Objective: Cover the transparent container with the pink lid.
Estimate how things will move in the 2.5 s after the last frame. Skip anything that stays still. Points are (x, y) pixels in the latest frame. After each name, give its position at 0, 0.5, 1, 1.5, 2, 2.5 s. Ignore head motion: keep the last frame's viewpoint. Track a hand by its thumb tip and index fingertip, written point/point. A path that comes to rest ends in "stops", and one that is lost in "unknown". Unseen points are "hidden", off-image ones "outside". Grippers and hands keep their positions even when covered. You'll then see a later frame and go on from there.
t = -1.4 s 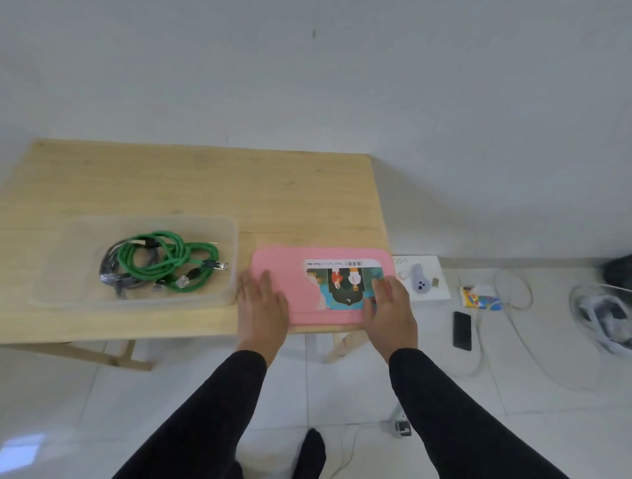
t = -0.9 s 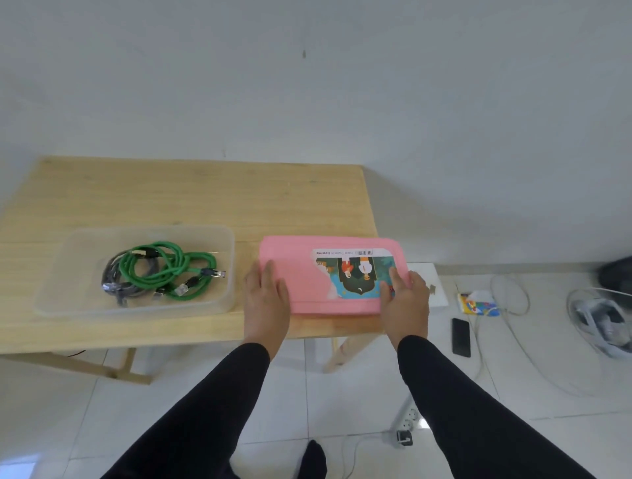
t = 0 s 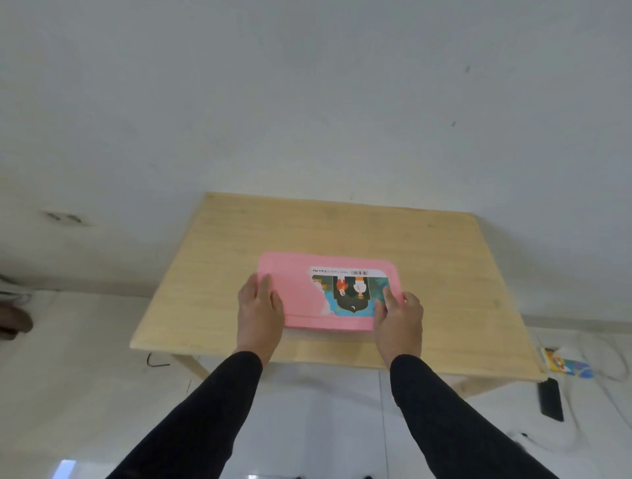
pink lid with cartoon sticker: (329, 291) (323, 292) (322, 289) (334, 219) (332, 197) (328, 193)
transparent container with cables: hidden hidden (322, 304) (335, 232) (332, 207) (327, 201)
left hand: (271, 291)/(267, 276) (264, 291)/(262, 276) (260, 288)/(261, 271) (280, 217)/(279, 206) (284, 195)/(282, 187) (274, 193)/(270, 184)
right hand: (381, 300)/(387, 286) (375, 301)/(382, 286) (375, 300)/(378, 281) (381, 226)/(384, 214) (369, 204)/(373, 193) (370, 204)/(379, 189)

